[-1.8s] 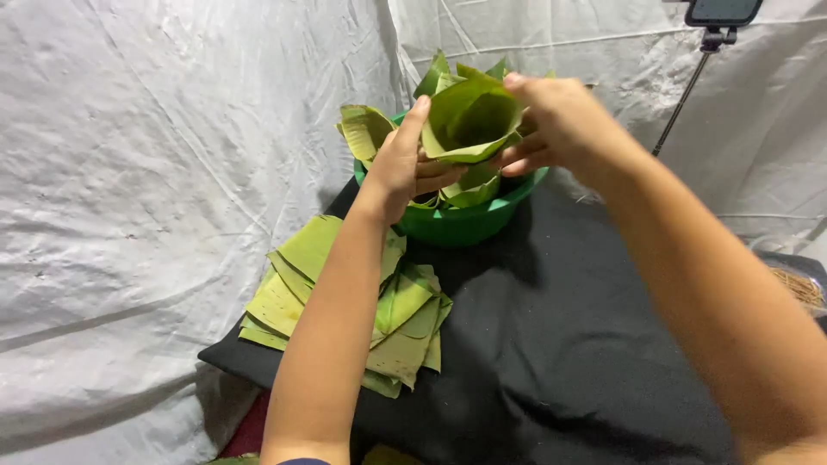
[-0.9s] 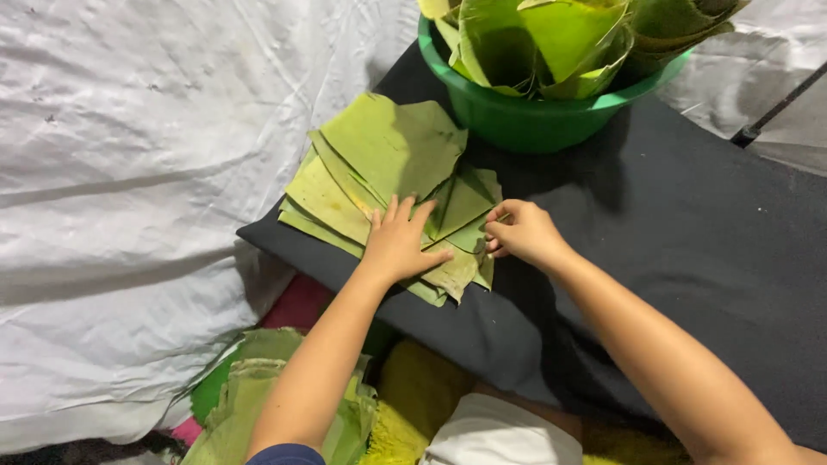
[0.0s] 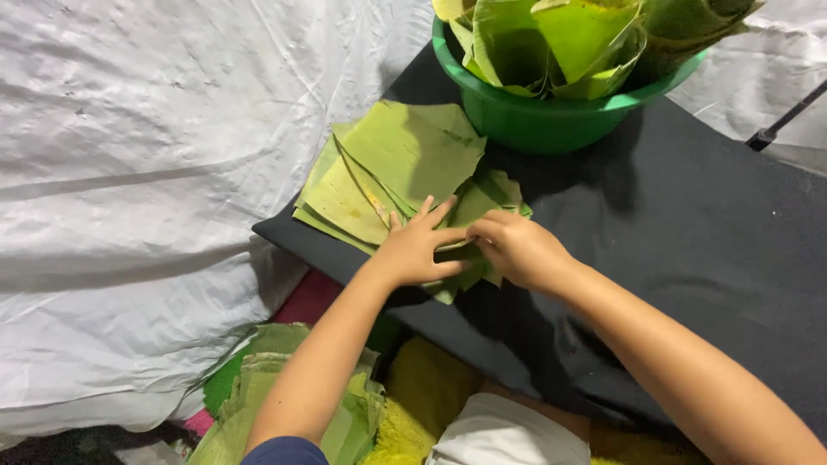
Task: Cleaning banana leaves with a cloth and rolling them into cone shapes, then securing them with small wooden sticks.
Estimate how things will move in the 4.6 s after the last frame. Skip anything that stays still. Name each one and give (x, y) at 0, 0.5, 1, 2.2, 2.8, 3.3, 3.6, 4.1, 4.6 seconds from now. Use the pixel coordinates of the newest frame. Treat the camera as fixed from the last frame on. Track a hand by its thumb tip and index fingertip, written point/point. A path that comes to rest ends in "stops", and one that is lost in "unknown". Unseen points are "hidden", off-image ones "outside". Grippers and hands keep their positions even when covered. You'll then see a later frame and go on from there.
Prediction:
banana leaf with a dry brown edge: (463, 248) (628, 235) (714, 307) (745, 328) (675, 316) (750, 333) (723, 322) (704, 324) (666, 307)
white checkered cloth: outside outside outside (645, 262) (820, 325) (655, 277) (713, 283) (717, 301) (773, 331)
left hand: (456, 268)/(470, 236) (477, 259)/(503, 242) (616, 323)/(594, 303) (588, 312)/(592, 262) (593, 313)/(593, 264) (605, 312)/(600, 264) (610, 309)/(604, 262) (602, 311)/(598, 262) (589, 312)/(583, 260)
right hand: (485, 242)/(471, 234) (756, 303)/(753, 290) outside (608, 267)/(627, 233) (792, 316)/(805, 284) (605, 278)/(619, 239) (653, 279)/(674, 240) (693, 288)/(691, 266) (713, 327)/(742, 286)

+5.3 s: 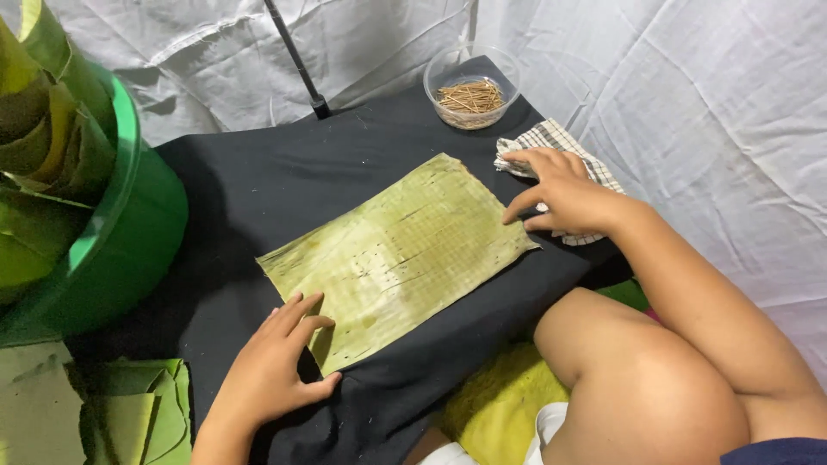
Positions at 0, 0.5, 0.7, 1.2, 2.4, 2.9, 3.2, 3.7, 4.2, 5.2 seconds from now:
banana leaf with a dry brown edge: (398, 261) (417, 212) (410, 250) (420, 244) (399, 258) (421, 241) (393, 266) (426, 239) (395, 257) (418, 207)
white checkered cloth: (562, 174) (571, 228) (571, 228) (567, 171) (439, 208) (371, 284) (454, 207) (355, 291) (461, 212) (555, 204)
left hand: (333, 381)/(328, 329) (280, 327)/(279, 302) (280, 310)/(225, 270) (341, 325)/(310, 289) (336, 335)/(308, 307) (337, 339)/(306, 309) (336, 345)/(307, 311) (332, 350)/(312, 314) (339, 345)/(307, 307) (303, 333)/(307, 323)
right hand: (532, 232)/(511, 223) (538, 119)/(543, 106) (518, 126)/(518, 120) (561, 174)/(554, 143) (418, 208)/(424, 160) (348, 305)/(325, 259) (432, 217)/(422, 171) (328, 318)/(309, 268) (457, 214)/(425, 187) (505, 119)/(502, 117)

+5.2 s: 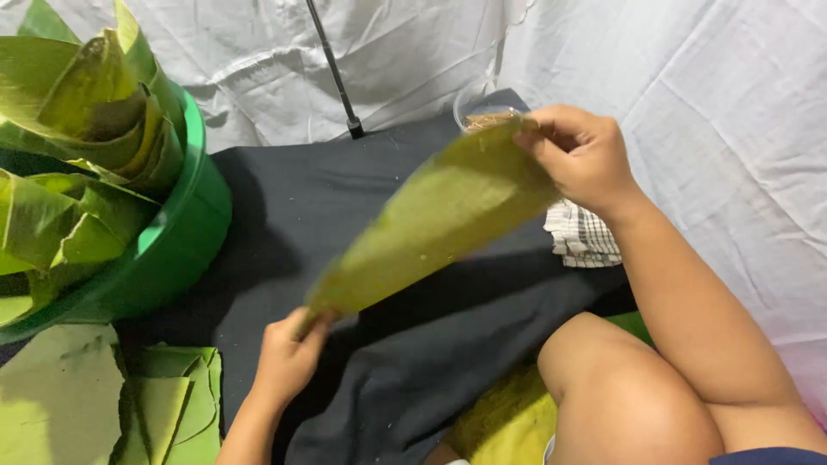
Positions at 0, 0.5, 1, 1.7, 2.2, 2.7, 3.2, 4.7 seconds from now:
banana leaf with a dry brown edge: (439, 213) (417, 267) (409, 263) (398, 257) (408, 277) (403, 292) (416, 283) (352, 99)
left hand: (326, 324)/(330, 315) (354, 311)/(318, 283) (342, 294)/(327, 284) (307, 278)/(268, 260) (376, 333)/(368, 269) (379, 308)/(412, 302) (391, 312)/(410, 305) (349, 146)/(374, 149)
right hand: (520, 138)/(518, 136) (474, 180)/(473, 169) (458, 195)/(482, 193) (442, 249)/(452, 248) (422, 302)/(418, 318) (421, 341)/(418, 297) (439, 317)/(426, 276) (511, 95)/(508, 87)

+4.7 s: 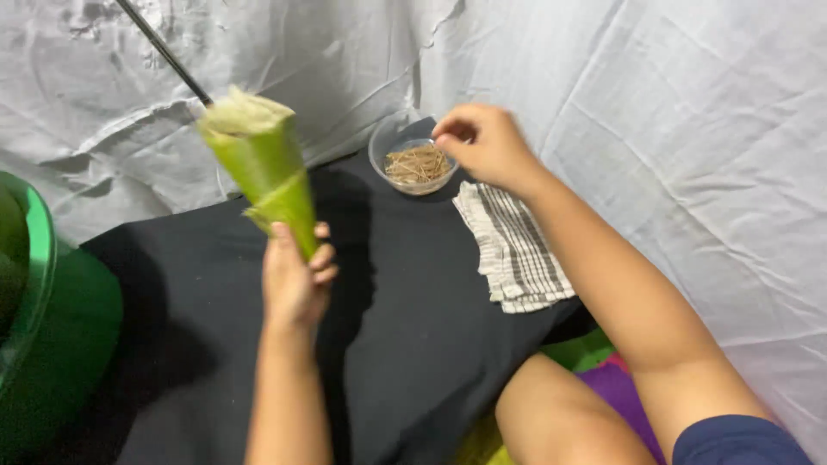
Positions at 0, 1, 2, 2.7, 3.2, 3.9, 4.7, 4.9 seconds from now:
banana leaf with a dry brown edge: (265, 168) (346, 171) (341, 177) (340, 175) (334, 173) (345, 172) (343, 159) (343, 161)
small wooden stick: hidden hidden (419, 164) (387, 203) (383, 214) (389, 211) (383, 212) (380, 216)
left hand: (267, 222)/(300, 218) (377, 213)/(373, 201) (376, 213)/(373, 203) (375, 217)/(374, 207) (375, 220)/(373, 209) (386, 227)/(373, 204) stops
right hand: (442, 144)/(438, 136) (456, 177)/(447, 185) (426, 169)/(423, 165) (395, 196)/(398, 188) (389, 210)/(393, 202) (396, 210)/(396, 208) (386, 211)/(386, 210) (384, 217)/(384, 214)

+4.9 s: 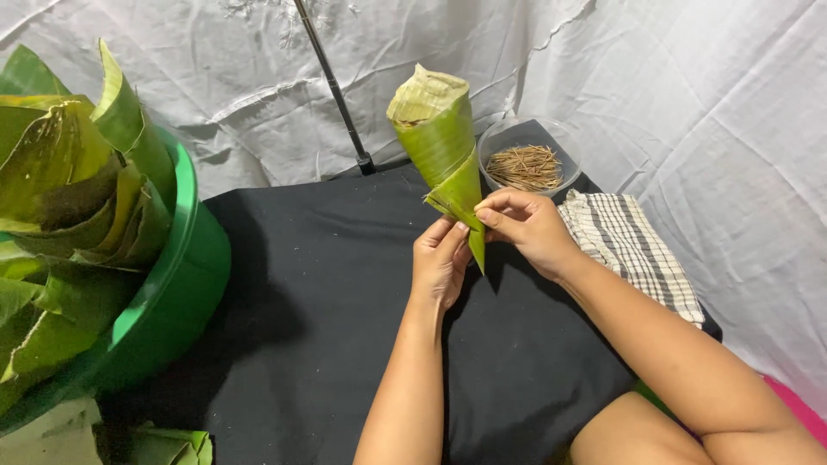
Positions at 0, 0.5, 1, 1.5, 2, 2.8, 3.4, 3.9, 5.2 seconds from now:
banana leaf with a dry brown edge: (442, 152) (459, 155) (461, 153) (458, 154) (471, 160) (482, 181) (481, 181) (483, 182) (464, 168)
small wooden stick: (474, 212) (477, 212) (485, 215) (483, 215) (485, 222) (477, 238) (471, 249) (472, 249) hidden
left hand: (468, 225)/(462, 206) (466, 225)/(467, 207) (471, 226)/(467, 207) (468, 224)/(467, 207) (465, 227)/(473, 213) (465, 246)/(479, 240) (463, 258)/(480, 247) (465, 252)/(479, 246) (431, 209)/(446, 191)
right hand: (479, 214)/(478, 211) (482, 219)/(482, 206) (487, 216)/(487, 213) (483, 212)/(481, 220) (492, 216)/(493, 213) (480, 238)/(481, 227) (473, 248)/(477, 241) (473, 249)/(483, 242) (499, 216)/(496, 193)

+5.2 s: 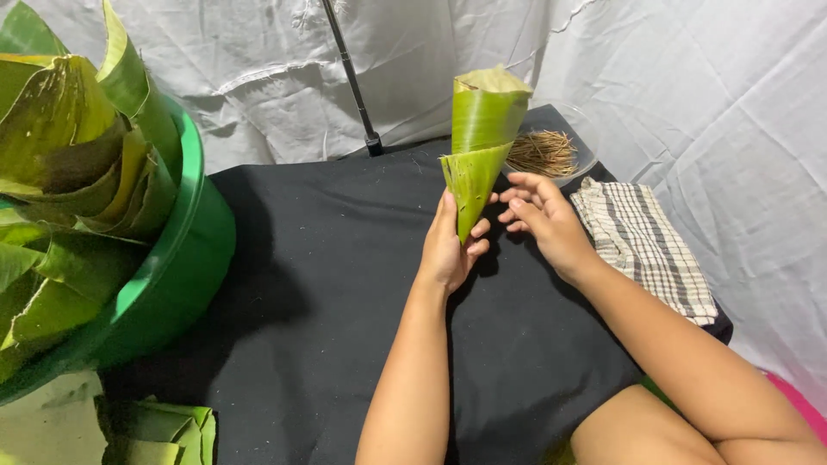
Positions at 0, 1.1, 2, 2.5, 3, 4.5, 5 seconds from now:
banana leaf with a dry brown edge: (481, 149) (454, 254) (474, 221) (420, 153) outside hidden hidden
flat green banana leaf piece: hidden hidden outside outside outside (173, 464) outside
left hand: (445, 190)/(460, 172) (416, 193)/(436, 185) (409, 192)/(393, 192) (410, 257)/(325, 121) unknown
right hand: (514, 200)/(512, 176) (486, 259)/(470, 258) (528, 213)/(498, 192) (518, 151)/(479, 52) outside outside outside

